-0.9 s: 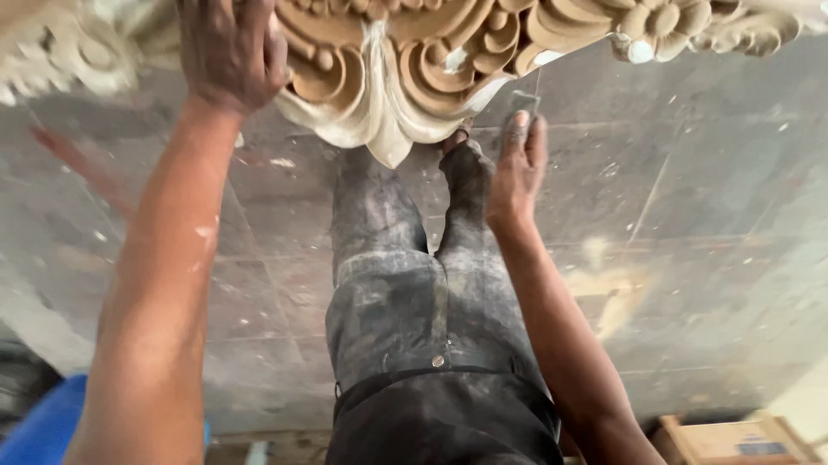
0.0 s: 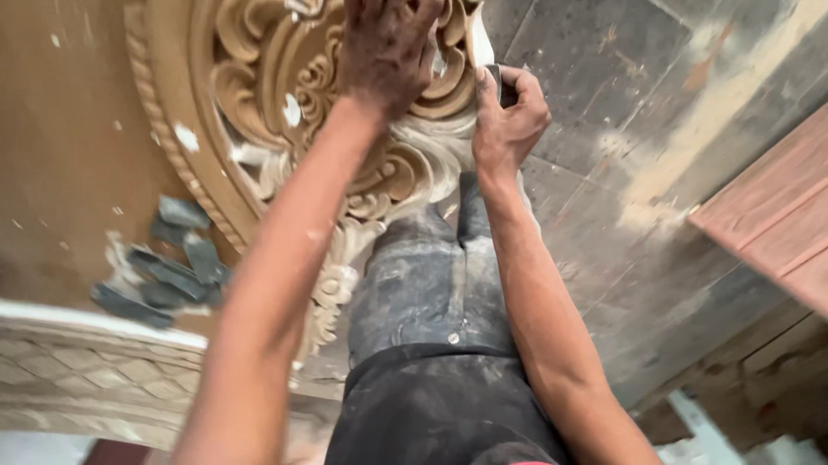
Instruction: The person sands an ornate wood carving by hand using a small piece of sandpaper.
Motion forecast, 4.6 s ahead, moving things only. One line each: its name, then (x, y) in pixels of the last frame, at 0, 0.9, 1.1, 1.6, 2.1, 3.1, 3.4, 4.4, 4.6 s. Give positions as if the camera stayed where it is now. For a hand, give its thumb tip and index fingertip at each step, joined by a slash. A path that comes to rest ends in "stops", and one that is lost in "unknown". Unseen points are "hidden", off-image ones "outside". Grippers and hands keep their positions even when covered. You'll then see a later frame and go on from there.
small folded gray sandpaper piece: (498, 84) (477, 62) (477, 109) (493, 118) (462, 92) (456, 80) (525, 75) (471, 35) (462, 43)
left hand: (430, 27)/outside (423, 40)/outside (429, 28)/outside (428, 13)/outside (437, 18)/outside (423, 15)/outside (418, 11)/outside stops
right hand: (484, 68)/(496, 72) (476, 46)/(482, 52) (472, 83)/(476, 85) (498, 97)/(511, 95) (449, 109)/(480, 64) (458, 93)/(467, 80) (502, 67)/(522, 56) (441, 80)/(476, 45) (419, 107)/(456, 73)

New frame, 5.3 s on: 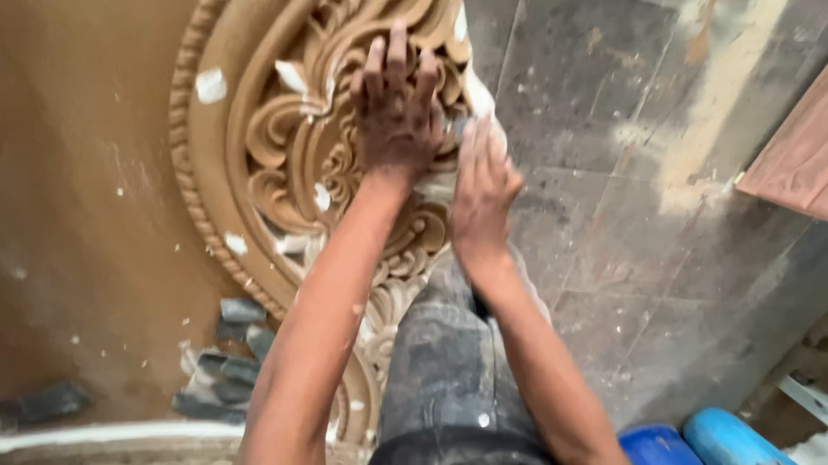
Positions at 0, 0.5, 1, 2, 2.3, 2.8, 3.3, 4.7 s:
small folded gray sandpaper piece: (463, 128) (471, 109) (461, 65) (461, 63) (465, 87) (469, 71) (436, 163) (429, 125)
left hand: (427, 85)/(427, 38) (430, 85)/(426, 34) (430, 78)/(427, 30) (424, 82)/(418, 32) (425, 81)/(420, 32) (426, 74)/(428, 29) (425, 55)/(423, 16) (432, 161)/(450, 127)
right hand: (476, 162)/(480, 110) (484, 158)/(481, 103) (477, 126)/(471, 70) (480, 126)/(469, 67) (475, 143)/(472, 89) (478, 138)/(476, 77) (461, 196)/(445, 158) (509, 102)/(521, 83)

